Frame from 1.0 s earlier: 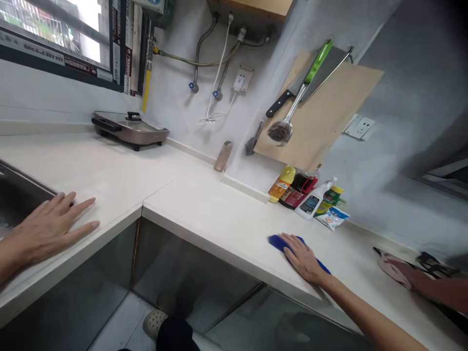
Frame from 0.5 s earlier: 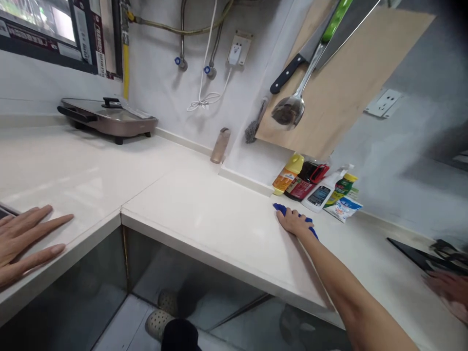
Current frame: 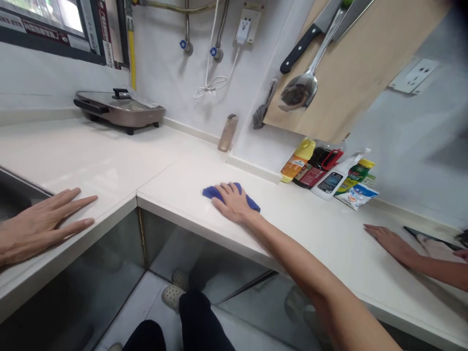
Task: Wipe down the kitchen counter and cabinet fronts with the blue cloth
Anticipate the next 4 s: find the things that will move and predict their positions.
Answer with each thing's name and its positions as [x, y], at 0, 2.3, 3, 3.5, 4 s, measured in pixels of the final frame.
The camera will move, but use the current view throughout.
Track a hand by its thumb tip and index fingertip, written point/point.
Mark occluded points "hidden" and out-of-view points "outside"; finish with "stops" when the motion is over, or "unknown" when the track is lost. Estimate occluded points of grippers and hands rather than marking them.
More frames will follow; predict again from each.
blue cloth: [231, 197] [248, 189] [322, 251] [249, 202] [218, 171]
right hand: [215, 198]/[216, 187] [233, 187]/[235, 180] [301, 250]/[292, 233] [235, 207]/[228, 196] [206, 170]/[205, 165]

